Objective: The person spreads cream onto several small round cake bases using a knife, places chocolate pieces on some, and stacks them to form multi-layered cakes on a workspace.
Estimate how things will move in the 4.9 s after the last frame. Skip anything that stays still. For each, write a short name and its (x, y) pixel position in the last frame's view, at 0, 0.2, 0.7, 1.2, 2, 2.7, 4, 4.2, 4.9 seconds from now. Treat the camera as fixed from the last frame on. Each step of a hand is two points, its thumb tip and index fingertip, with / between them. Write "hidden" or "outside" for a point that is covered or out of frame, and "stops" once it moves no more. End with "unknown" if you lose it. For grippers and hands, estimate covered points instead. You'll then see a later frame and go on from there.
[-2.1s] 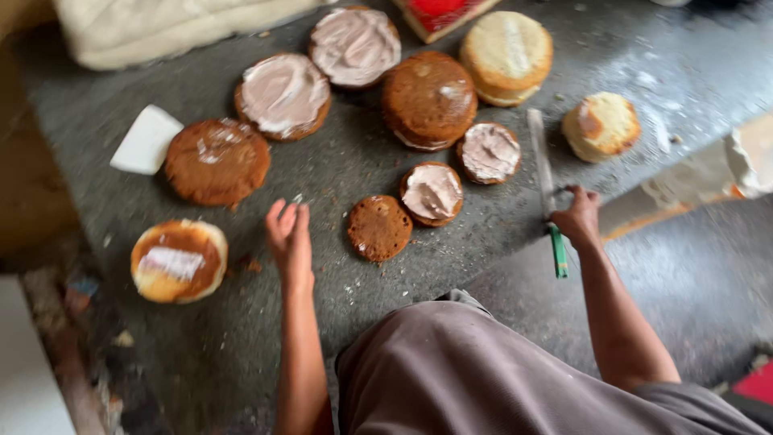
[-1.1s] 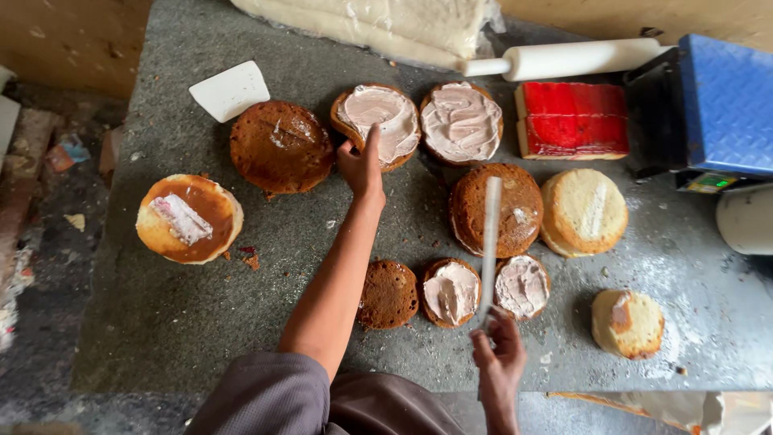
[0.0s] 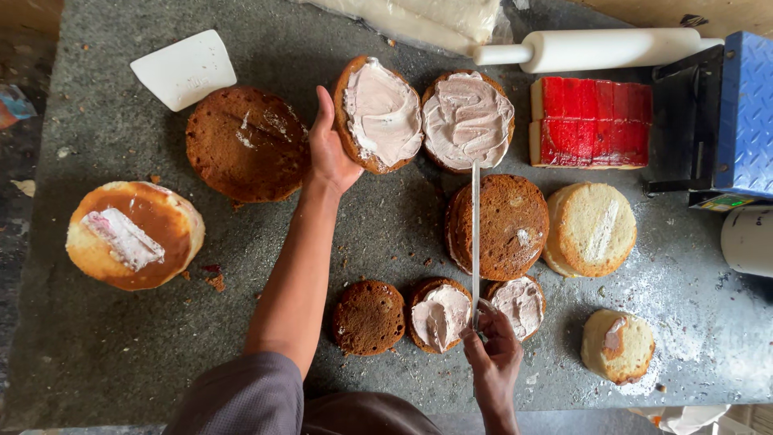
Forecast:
long green-handled knife: (476, 263) (474, 262) (496, 270) (515, 274) (494, 268) (374, 155) (342, 151) stops
large cream-covered cake layer: (378, 114) (371, 113) (479, 100) (476, 112) (468, 106) (468, 106) hidden hidden hidden
large plain brown cake layer: (248, 144) (248, 144) (248, 144) (248, 144) (258, 114) (245, 133) (458, 111) (464, 103) (461, 97)
left hand: (314, 92)/(366, 79) (308, 93)/(358, 75) (410, 60)/(476, 52) (444, 57)/(459, 53) (247, 81)/(171, 53) (234, 129)/(230, 101) (433, 71)/(403, 56) (439, 71)/(397, 43) (479, 106)/(482, 72)
right hand: (467, 330)/(476, 308) (466, 332)/(475, 308) (477, 338)/(488, 321) (488, 339)/(504, 321) (480, 320)/(472, 313) (368, 189)/(370, 185) (498, 97)/(514, 95) (509, 76)/(514, 68) (564, 200)/(565, 184)

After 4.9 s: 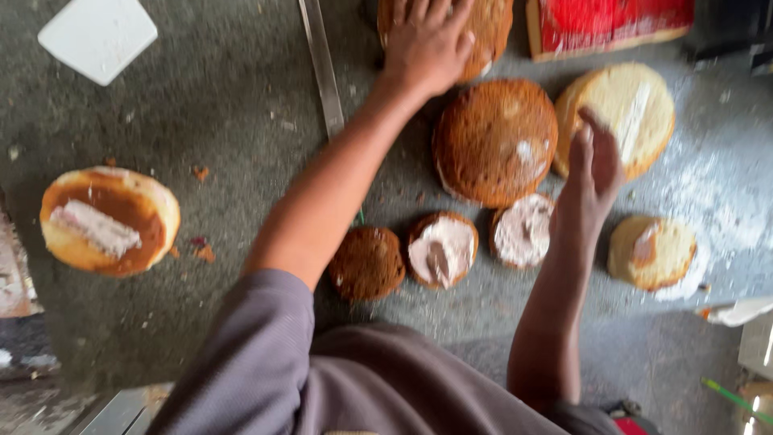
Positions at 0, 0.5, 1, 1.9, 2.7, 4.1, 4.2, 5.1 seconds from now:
long green-handled knife: (330, 109) (330, 109) (334, 110) (565, 282) (565, 293) (470, 306) (508, 304) (567, 303)
large plain brown cake layer: (449, 22) (443, 76) stops
small cream-covered cake layer: (442, 250) (442, 250) (442, 250) (442, 250) (442, 250) (442, 250) (442, 250) (512, 234)
left hand: (472, 29)/outside (357, 267)/(338, 239) (375, 203)/(338, 180) (426, 285)/(421, 255) (513, 320)/(480, 324) (446, 191)/(413, 171) (445, 188)/(404, 188) (534, 212)/(502, 202)
right hand: (582, 134)/(583, 112) (481, 305)/(477, 288) (415, 313)/(413, 289) (558, 341)/(567, 317) (571, 345)/(579, 326) (478, 351)/(478, 337) (499, 352)/(504, 345) (566, 353)/(575, 343)

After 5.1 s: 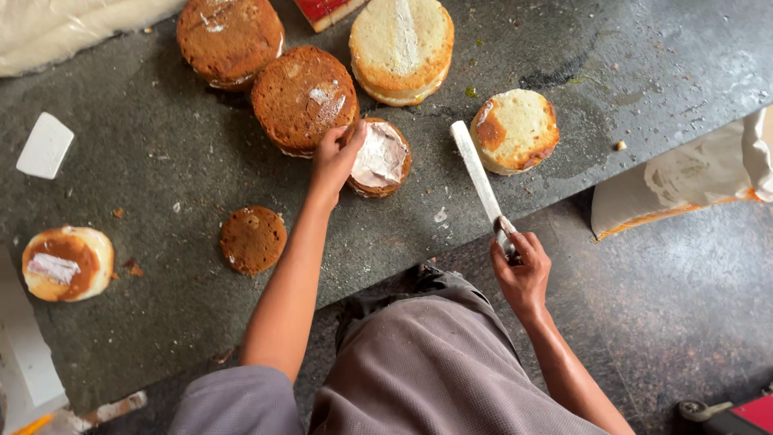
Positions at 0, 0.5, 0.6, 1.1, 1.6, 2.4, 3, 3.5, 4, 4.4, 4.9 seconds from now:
long green-handled knife: (488, 199) (476, 187) (463, 184) (436, 185) (467, 185) (502, 185) (488, 183) (457, 202) (434, 231) (306, 205) (339, 223)
small plain brown cake layer: (254, 239) (254, 239) (254, 239) (261, 241) (248, 234) (375, 151) (384, 176) (386, 162) (386, 170) (209, 162) (127, 142)
left hand: (365, 124)/(360, 134) (261, 239)/(220, 240) (273, 232)/(230, 231) (280, 238)/(259, 204) (263, 232)/(259, 198) (377, 148)/(365, 112) (411, 156)/(405, 146) (384, 194)/(351, 185) (375, 178)/(380, 174) (194, 180)/(215, 158) (125, 146)/(115, 133)
right hand: (494, 244)/(504, 232) (484, 230)/(493, 218) (473, 228)/(482, 216) (445, 238)/(456, 234) (465, 240)/(480, 218) (502, 234)/(513, 216) (495, 230)/(503, 221) (472, 231)/(479, 213) (433, 254)/(440, 235) (322, 225)/(332, 203) (355, 261)/(364, 239)

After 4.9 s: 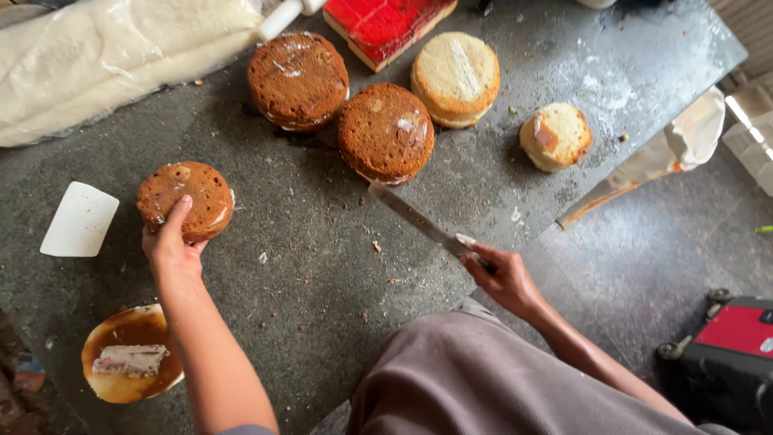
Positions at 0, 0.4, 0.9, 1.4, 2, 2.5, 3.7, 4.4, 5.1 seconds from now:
long green-handled knife: (437, 234) (572, 152) (601, 176) (581, 184) (456, 244) (368, 282) (556, 163) (598, 87) (531, 51)
small pale cake with a browned patch: (556, 137) (556, 137) (556, 137) (546, 136) (394, 238) (191, 420) hidden hidden (237, 430)
left hand: (187, 205)/(159, 198) (313, 206)/(261, 188) (531, 162)/(485, 150) (547, 137)/(496, 145) (377, 252)/(365, 240) outside (420, 148)/(382, 142) (476, 154)/(443, 154) (435, 92)/(420, 109)
right hand: (468, 263)/(464, 243) (571, 187)/(575, 168) (606, 196)/(605, 184) (584, 194)/(579, 180) (475, 257)/(456, 238) (408, 271)/(394, 263) (572, 195)/(566, 181) (584, 127)/(577, 119) (554, 52)/(544, 51)

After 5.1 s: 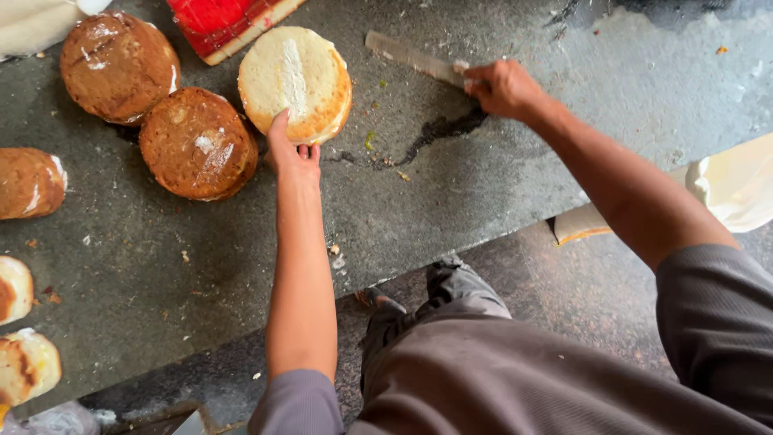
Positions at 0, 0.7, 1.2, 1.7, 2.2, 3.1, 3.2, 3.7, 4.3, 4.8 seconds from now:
long green-handled knife: (444, 71) (631, 118) (317, 207) (344, 199) (365, 186) (247, 218) (225, 219) (202, 204) (129, 224) (142, 284)
left hand: (286, 110)/(288, 118) (171, 306)/(137, 307) (127, 326)/(106, 332) (113, 339)/(104, 344) (108, 337)/(102, 344) (86, 343)/(81, 350) (84, 345)/(80, 352) (77, 346)/(76, 352) (86, 335)/(78, 344) (102, 331)/(73, 343)
right hand: (474, 81)/(466, 74) (628, 149)/(625, 123) (333, 230)/(335, 214) (356, 225)/(357, 214) (376, 210)/(368, 185) (246, 230)/(253, 208) (223, 231)/(231, 211) (216, 221)/(216, 206) (149, 231)/(149, 222) (160, 282)/(159, 274)

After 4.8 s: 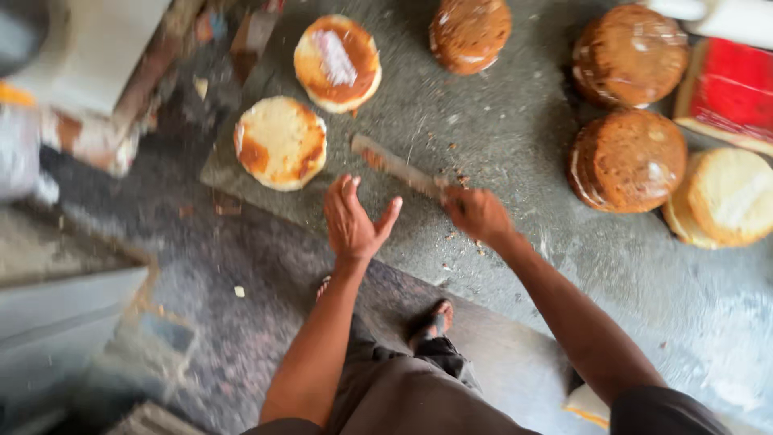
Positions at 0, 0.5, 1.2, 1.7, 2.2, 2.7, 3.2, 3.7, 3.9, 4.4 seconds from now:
long green-handled knife: (420, 182) (533, 276) (479, 252) (464, 219) (437, 235) (494, 300) (438, 228) (347, 217) (264, 165) outside
small pale cake with a browned patch: (280, 143) (280, 143) (293, 138) (282, 145) (374, 145) (525, 141) (543, 141) (543, 141) (543, 141) hidden
left hand: (396, 197)/(359, 178) (371, 219)/(340, 183) (283, 140)/(259, 121) (275, 142)/(258, 121) (351, 147)/(353, 115) (527, 127)/(525, 107) (285, 55)/(279, 45) (154, 104)/(158, 95) (109, 135)/(118, 129) (46, 102)/(81, 104)
right hand: (446, 200)/(444, 192) (524, 308)/(530, 307) (464, 277)/(470, 269) (476, 245)/(472, 229) (442, 254)/(446, 242) (472, 317)/(470, 313) (421, 259)/(433, 249) (326, 240)/(344, 235) (247, 189)/(266, 183) outside

